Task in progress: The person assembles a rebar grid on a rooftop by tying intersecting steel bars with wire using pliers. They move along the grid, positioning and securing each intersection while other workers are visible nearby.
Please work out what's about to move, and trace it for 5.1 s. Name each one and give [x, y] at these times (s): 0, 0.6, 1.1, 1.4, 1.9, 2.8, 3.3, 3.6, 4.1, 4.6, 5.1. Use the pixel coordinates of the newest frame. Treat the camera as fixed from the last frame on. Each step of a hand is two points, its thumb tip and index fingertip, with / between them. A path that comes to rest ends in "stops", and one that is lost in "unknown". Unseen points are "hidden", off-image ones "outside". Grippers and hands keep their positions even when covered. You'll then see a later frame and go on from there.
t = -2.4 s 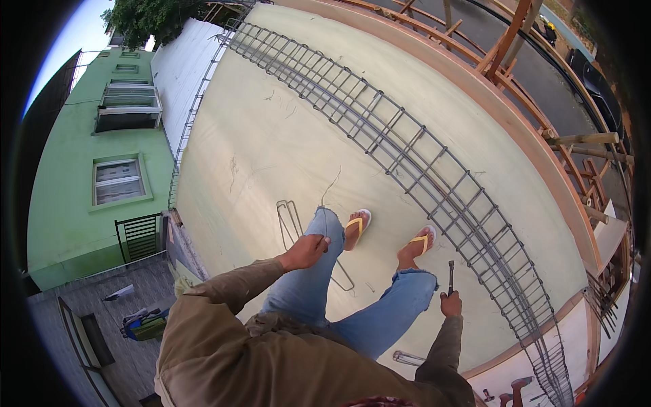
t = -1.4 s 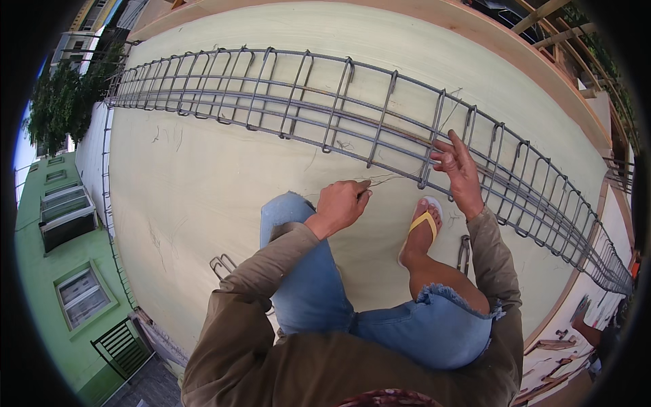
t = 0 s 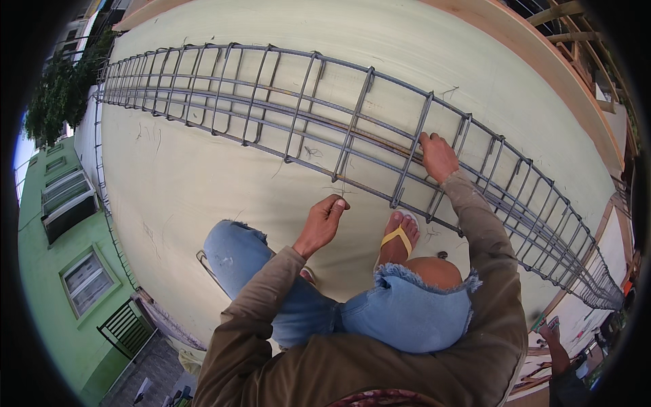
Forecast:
thin piece of tie wire: [341, 190] [373, 182] hidden hidden hidden [408, 141] [406, 125] [406, 131] [416, 139] [420, 148] [420, 155]
left hand: [341, 201]/[346, 205] [377, 188]/[375, 179] [391, 170]/[388, 158] [402, 177]/[404, 157] [395, 166]/[397, 151] [401, 143]/[403, 134] [405, 142]/[405, 135] [403, 143]/[402, 138] [415, 140]/[417, 145] [417, 147]/[419, 154] [416, 144]/[416, 157]
right hand: [426, 147]/[426, 141] [426, 144]/[433, 144] [423, 145]/[427, 147] [432, 137]/[434, 141] [432, 134]/[433, 124] [426, 141]/[430, 132] [402, 106]/[402, 108] [414, 121]/[415, 122] [422, 129]/[421, 129] [429, 146]/[426, 146] [427, 155]/[425, 152]

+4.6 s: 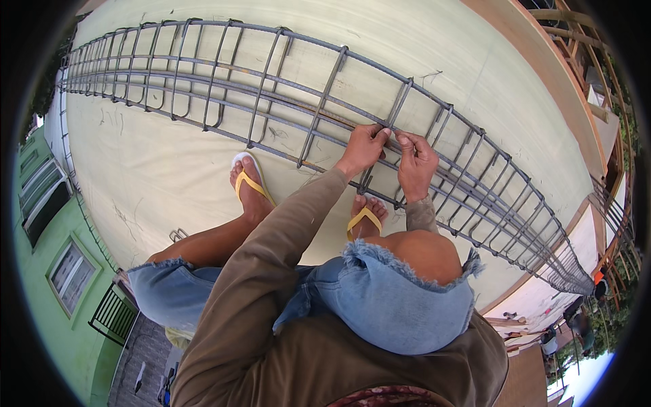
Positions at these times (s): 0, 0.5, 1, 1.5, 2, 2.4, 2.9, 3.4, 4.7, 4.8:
thin piece of tie wire: [393, 134] [392, 141] [395, 144] [389, 142] [389, 135] [390, 130] [390, 123] [391, 134] [353, 155] [375, 124]
left hand: [389, 131]/[391, 138] [388, 128]/[387, 140] [388, 131]/[385, 141] [390, 128]/[384, 137] [387, 129]/[379, 139] [388, 129]/[380, 139] [387, 130]/[378, 138] [388, 136]/[376, 137] [336, 170]/[326, 175] [359, 122]/[344, 133]
right hand: [402, 135]/[399, 133] [400, 144]/[398, 140] [416, 147]/[408, 143] [411, 150]/[403, 146] [389, 135]/[384, 133] [390, 142]/[385, 132] [396, 112]/[395, 112] [399, 129]/[399, 124] [399, 141]/[394, 131] [402, 141]/[395, 131]

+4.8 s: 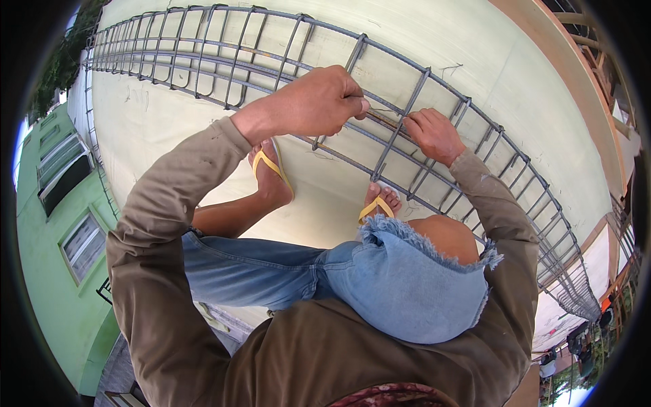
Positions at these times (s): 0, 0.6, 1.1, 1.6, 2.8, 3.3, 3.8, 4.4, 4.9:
thin piece of tie wire: [381, 110] [438, 89] [402, 111] hidden hidden hidden hidden hidden hidden
left hand: [365, 106]/[352, 118] [485, 44]/[484, 37] [400, 125]/[395, 105] [410, 121]/[404, 109] [381, 104]/[372, 95] [383, 101]/[372, 98] [374, 105]/[369, 104] [378, 110]/[376, 106] [373, 99]/[365, 97]
right hand: [415, 132]/[409, 121] [410, 124]/[410, 117] [406, 119]/[410, 104] [431, 226]/[444, 225] [429, 233]/[448, 233] [423, 249]/[437, 251] [445, 149]/[456, 135] [450, 144]/[456, 142] [404, 247]/[425, 243]

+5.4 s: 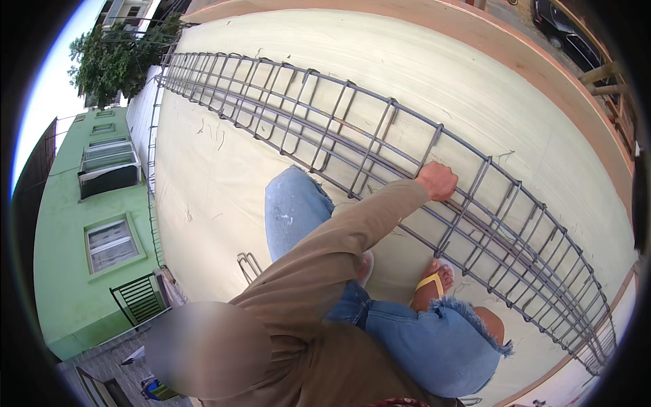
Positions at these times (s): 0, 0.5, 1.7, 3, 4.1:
metal tying pliers with black and yellow handles: hidden hidden [497, 204] [489, 230] [484, 231]
left hand: [447, 188]/[441, 186] [452, 187]/[450, 186] [467, 198]/[467, 196] [469, 220]/[462, 198] [485, 189]/[468, 197]
right hand: [470, 306]/[488, 301] [512, 280]/[522, 269] [517, 215]/[515, 194] [488, 257]/[500, 249] [483, 270]/[504, 252]

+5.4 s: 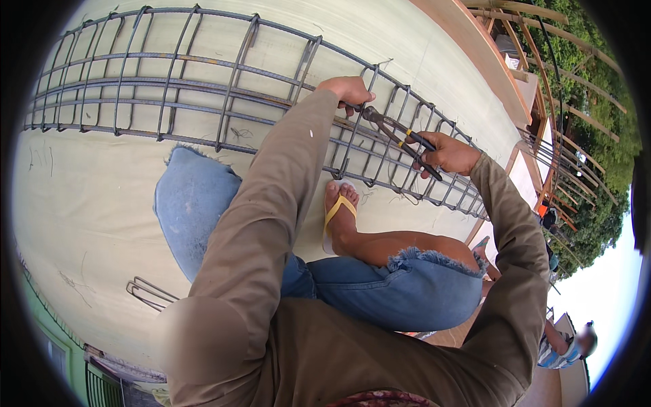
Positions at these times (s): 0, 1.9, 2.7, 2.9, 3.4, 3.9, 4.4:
metal tying pliers with black and yellow handles: [399, 136] [396, 120] [397, 134] [399, 118] [399, 136] [398, 128] [394, 143]
thin piece of tie wire: hidden [408, 72] [436, 89] [446, 95] hidden hidden hidden
left hand: [373, 96]/[355, 107] [344, 101]/[340, 105] [334, 103]/[330, 104] [331, 103]/[327, 103] [330, 100]/[324, 99] [329, 97]/[315, 97] [332, 97]/[319, 97]
right hand: [425, 159]/[408, 143] [425, 142]/[428, 140] [414, 160]/[422, 141] [427, 143]/[441, 113] [417, 147]/[410, 162] [418, 149]/[421, 137] [403, 179]/[403, 163]

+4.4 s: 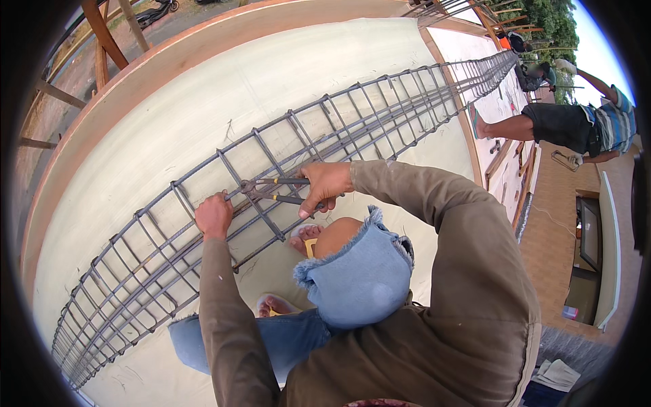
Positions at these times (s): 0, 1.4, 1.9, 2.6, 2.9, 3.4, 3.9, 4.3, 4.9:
metal tying pliers with black and yellow handles: [277, 189] outside hidden hidden hidden hidden hidden hidden hidden
right hand: [305, 208]/[305, 188] outside unknown

